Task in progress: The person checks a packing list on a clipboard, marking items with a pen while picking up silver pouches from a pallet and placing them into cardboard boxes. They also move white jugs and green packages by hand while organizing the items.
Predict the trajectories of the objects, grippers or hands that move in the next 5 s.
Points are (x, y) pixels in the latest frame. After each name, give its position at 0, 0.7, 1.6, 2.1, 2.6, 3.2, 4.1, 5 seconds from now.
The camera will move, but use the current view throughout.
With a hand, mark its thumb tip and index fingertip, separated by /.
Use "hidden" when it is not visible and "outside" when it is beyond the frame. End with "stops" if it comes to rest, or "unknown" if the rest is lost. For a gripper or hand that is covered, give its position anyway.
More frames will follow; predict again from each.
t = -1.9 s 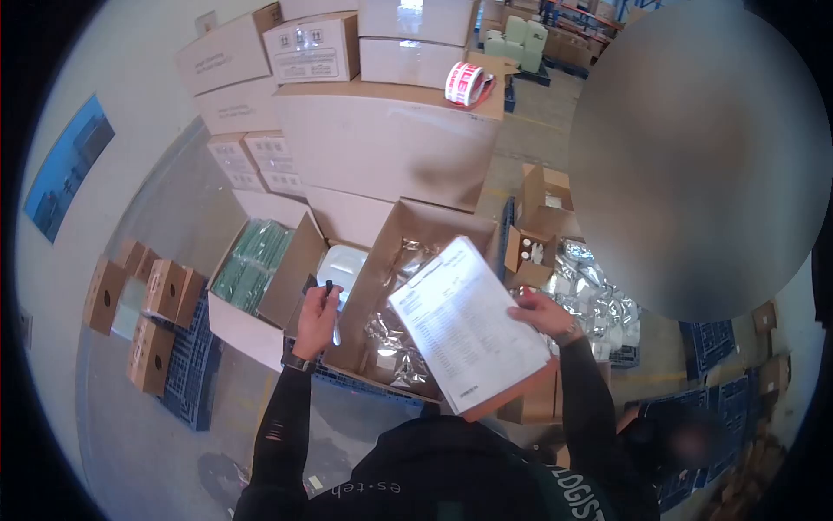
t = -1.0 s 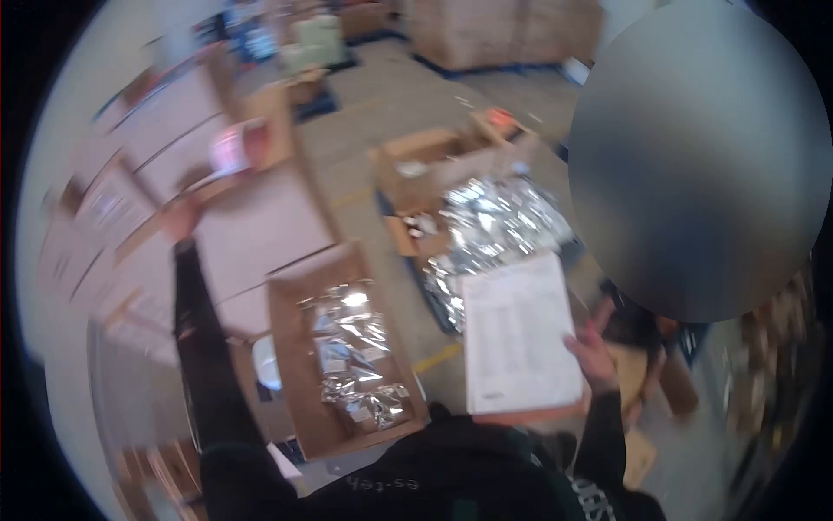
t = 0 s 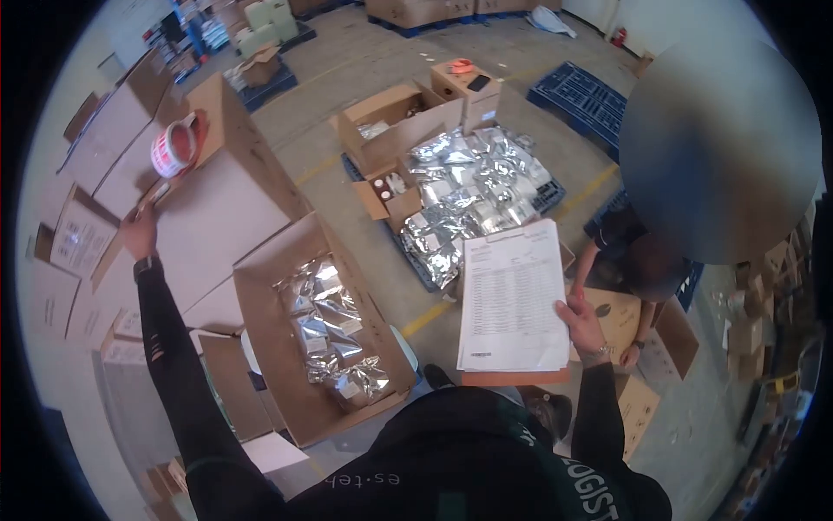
clipboard with packing list: (513, 302) (511, 316) (498, 312) (494, 302) (428, 254) (413, 274) (286, 407) (226, 450)
red pen: (574, 294) (581, 298) (568, 293) (563, 280) (506, 218) (497, 223) (360, 390) hidden
white marker with black cap: (154, 195) (153, 200) (120, 225) hidden hidden (111, 240) stops
left hand: (149, 200)/(134, 210) (150, 206)/(136, 208) (118, 236)/(121, 242) (108, 223)/(89, 231) unknown
right hand: (558, 305)/(551, 305) (560, 310)/(552, 307) (546, 305)/(540, 305) (546, 297)/(542, 294) (481, 231)/(471, 233) (472, 239)/(460, 244) (339, 399)/(330, 396) outside

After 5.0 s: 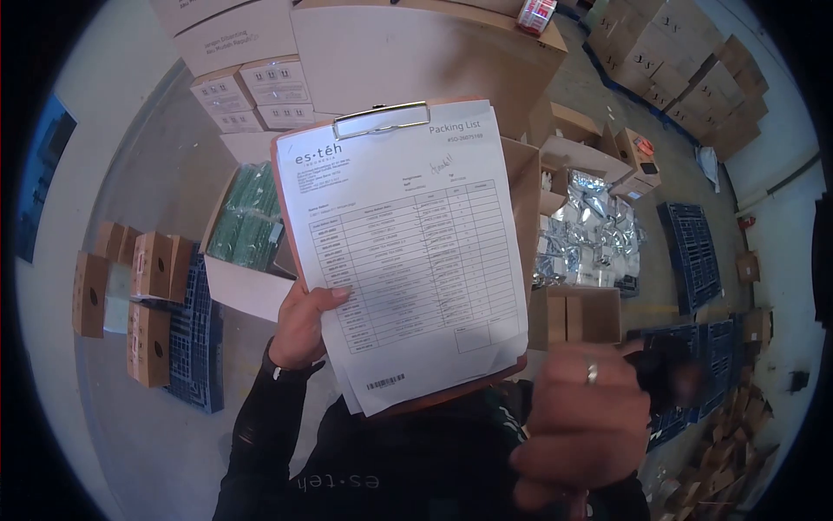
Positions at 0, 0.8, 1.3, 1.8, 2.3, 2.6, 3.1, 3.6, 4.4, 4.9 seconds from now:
clipboard with packing list: (406, 254) (402, 248) (398, 250) (398, 248) (401, 244) (401, 243) (399, 244) (396, 246) (403, 245) (400, 235)
red pen: hidden hidden hidden hidden (643, 422) (602, 361) (575, 326) (564, 331) (555, 334) (569, 346)
left hand: (339, 298)/(352, 254) (338, 296)/(354, 255) (337, 299)/(352, 257) (334, 300)/(351, 256) (338, 302)/(352, 257) (343, 300)/(357, 256) (343, 302)/(354, 255) (341, 304)/(351, 255) (336, 303)/(344, 259) (331, 257)/(347, 256)
right hand: (499, 484)/(522, 442) (489, 485)/(502, 454) (484, 503)/(496, 475) (496, 519)/(495, 482) (580, 453)/(544, 394) (605, 375)/(577, 340) (562, 339)/(572, 312) (543, 333)/(549, 296) (531, 330)/(534, 297) (557, 338)/(559, 306)

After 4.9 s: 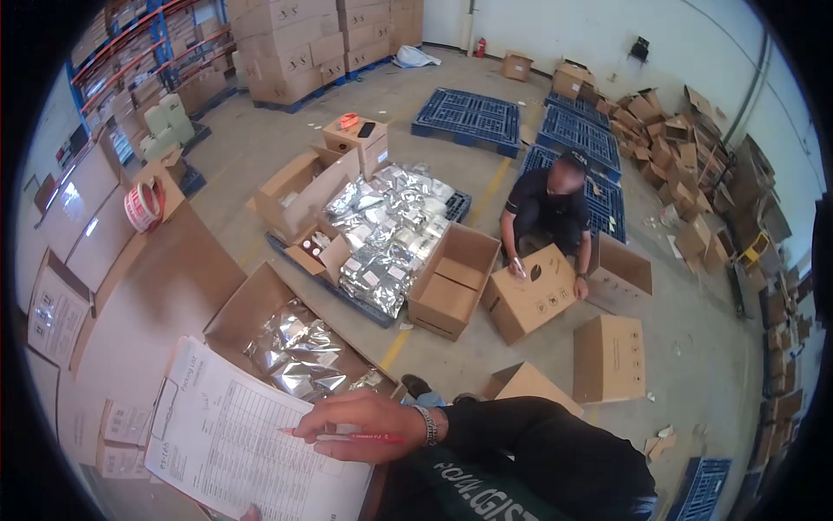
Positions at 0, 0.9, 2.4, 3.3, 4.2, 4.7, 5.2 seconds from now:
clipboard with packing list: (258, 443) (264, 429) (269, 420) (264, 421) stops
red pen: (346, 436) (366, 431) (379, 425) (374, 433) (362, 437) stops
left hand: (248, 503)/(260, 485) (259, 486)/(250, 477) (247, 485)/(250, 474) (249, 487)/(234, 468) (244, 490)/(243, 467) (245, 489)/(247, 467) (247, 491)/(248, 471)
right hand: (327, 448)/(302, 431) (347, 446)/(326, 427) (361, 438)/(342, 423) (356, 448)/(337, 434) (342, 451)/(321, 436) stops

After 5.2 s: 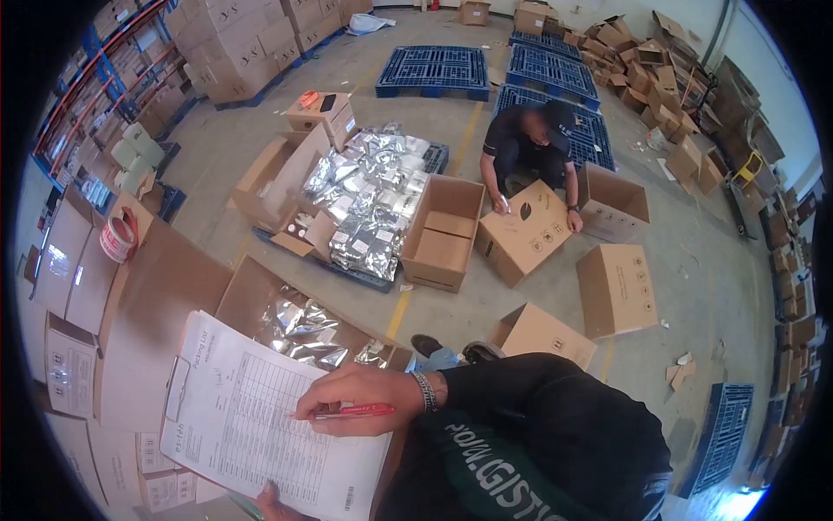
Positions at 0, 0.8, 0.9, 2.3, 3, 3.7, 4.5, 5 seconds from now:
clipboard with packing list: (271, 417) (273, 420) (273, 420) (270, 428) (261, 432) (261, 435) (294, 384) (312, 297)
red pen: (344, 412) (352, 415) (352, 414) (341, 423) (333, 425) (324, 427) (377, 339) (443, 229)
left hand: (268, 483)/(269, 463) (264, 488)/(265, 454) (263, 488)/(265, 453) (264, 495)/(268, 463) (276, 493)/(252, 466) (278, 495)/(260, 472) (271, 448)/(276, 418) (280, 336)/(267, 333)
right hand: (326, 429)/(310, 417) (332, 429)/(312, 416) (333, 431)/(317, 419) (324, 437)/(304, 429) (322, 435)/(297, 424) (316, 440)/(294, 430) (356, 349)/(337, 334) (432, 221)/(427, 212)

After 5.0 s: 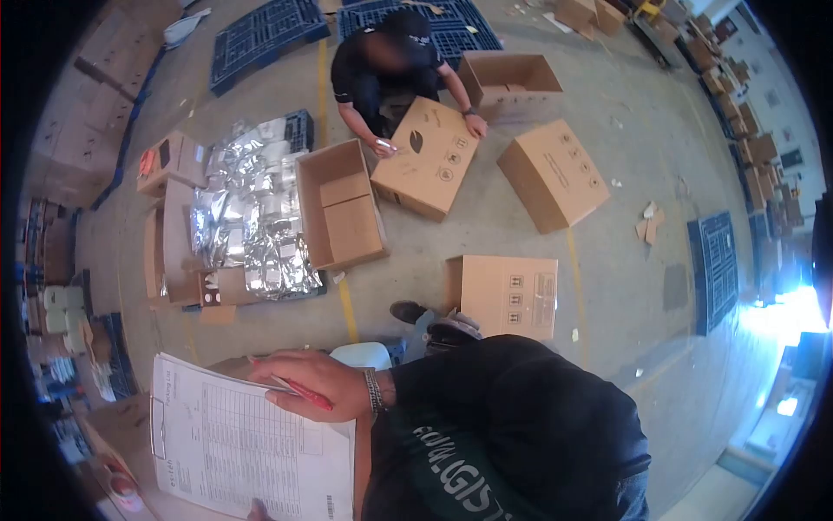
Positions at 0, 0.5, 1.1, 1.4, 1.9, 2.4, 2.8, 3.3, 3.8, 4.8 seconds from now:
clipboard with packing list: (254, 445) (249, 389) (276, 344) (271, 321) (298, 304) (332, 313) (323, 326) (278, 396) outside outside
red pen: (294, 389) (341, 286) (474, 262) (494, 285) hidden hidden hidden (459, 254) (345, 263) (313, 495)
empty brown cardboard box: (502, 297) (502, 297) (492, 271) (500, 279) (529, 333) (556, 306) (523, 264) (523, 264) (523, 264) hidden
left hand: (263, 508)/(253, 497) (227, 443)/(224, 443) (229, 369)/(231, 378) (228, 340)/(231, 348) (250, 323)/(255, 323) (277, 342)/(291, 335) (276, 357)/(282, 352) (256, 449)/(260, 437) outside outside
right hand: (276, 395)/(263, 382) (320, 276)/(318, 272) (464, 276)/(472, 260) (491, 286)/(502, 267) (616, 320)/(614, 323) (608, 383)/(622, 378) (569, 347)/(576, 351) (453, 251)/(455, 250) (331, 268)/(333, 268) (313, 511)/(316, 503)

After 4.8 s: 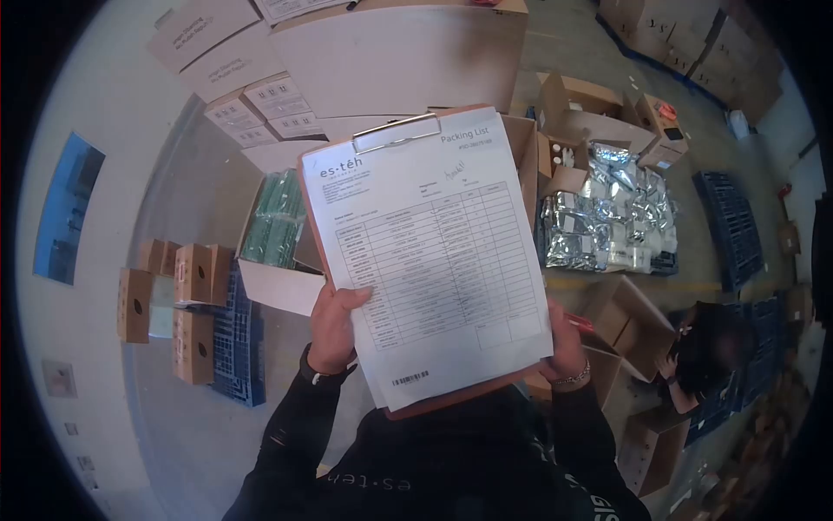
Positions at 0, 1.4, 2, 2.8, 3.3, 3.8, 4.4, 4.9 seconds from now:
clipboard with packing list: (427, 260) (385, 329) (390, 304) (370, 298) (317, 318) (321, 312) (328, 285) (317, 289)
red pen: (578, 323) (555, 386) (551, 376) (538, 362) (429, 348) (417, 299) (426, 271) (427, 284)
left hand: (361, 293)/(376, 261) (256, 62)/(224, 47) (303, 235)/(304, 201) (290, 324)/(311, 281) (267, 345)/(270, 311) (261, 348)/(267, 313) (284, 328)/(292, 302) (278, 334)/(285, 307)
right hand: (545, 307)/(515, 291) (501, 385)/(501, 340) (498, 375)/(496, 330) (482, 362)/(476, 323) (396, 347)/(392, 319) (363, 305)/(344, 275) (396, 243)/(385, 242) (374, 248)/(393, 257)

